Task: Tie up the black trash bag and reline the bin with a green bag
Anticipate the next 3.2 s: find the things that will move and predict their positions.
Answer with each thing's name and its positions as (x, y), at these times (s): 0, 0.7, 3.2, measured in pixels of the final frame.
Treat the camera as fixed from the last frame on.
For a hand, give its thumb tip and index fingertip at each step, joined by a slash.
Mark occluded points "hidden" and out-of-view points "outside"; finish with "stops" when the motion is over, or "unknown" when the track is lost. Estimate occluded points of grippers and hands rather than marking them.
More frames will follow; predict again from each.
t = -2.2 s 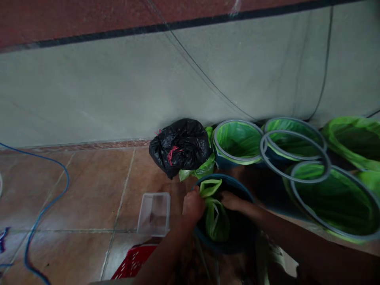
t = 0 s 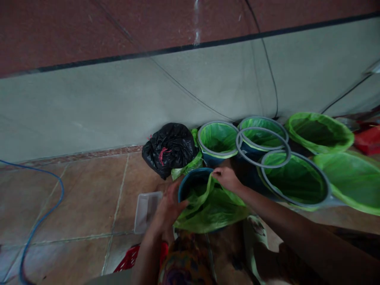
blue plastic bin: (201, 195) (201, 195) (211, 212)
left hand: (186, 203)/(180, 184) (182, 182)/(184, 182) unknown
right hand: (213, 175)/(211, 178) (214, 174)/(213, 174) (235, 208)/(232, 205)

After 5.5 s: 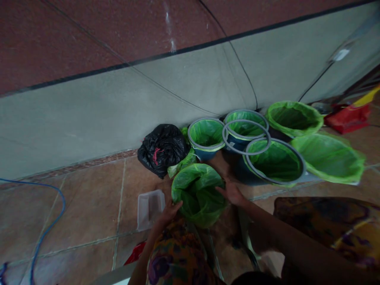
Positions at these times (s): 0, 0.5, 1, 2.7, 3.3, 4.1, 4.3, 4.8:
green trash bag: (199, 195) (198, 197) (198, 193) (200, 184) (196, 185) (199, 188) (196, 185) (203, 193)
blue plastic bin: (199, 198) (199, 197) (198, 195) (200, 186) (197, 187) (199, 190) (196, 187) (203, 195)

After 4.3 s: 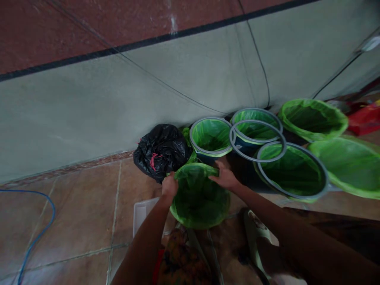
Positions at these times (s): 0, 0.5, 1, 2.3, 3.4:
green trash bag: (199, 196) (208, 208) (207, 210) (208, 212) (209, 192)
blue plastic bin: (199, 199) (208, 209) (207, 212) (208, 214) (209, 195)
left hand: (176, 181)/(175, 176) (177, 190)/(173, 185) (191, 177)/(192, 180) unknown
right hand: (211, 177)/(215, 162) (219, 175)/(216, 171) (217, 177)/(216, 177) (217, 183)/(214, 179) (216, 163)/(215, 164)

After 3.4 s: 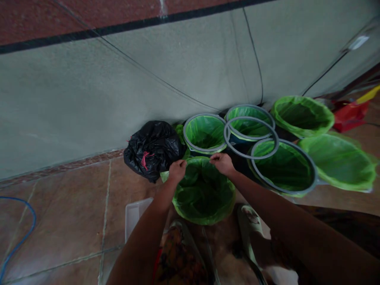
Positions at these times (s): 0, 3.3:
gray plastic bin ring: (251, 138) (200, 197)
left hand: (185, 162)/(185, 164) (168, 199)/(169, 196)
right hand: (210, 161)/(209, 162) (226, 200)/(228, 201)

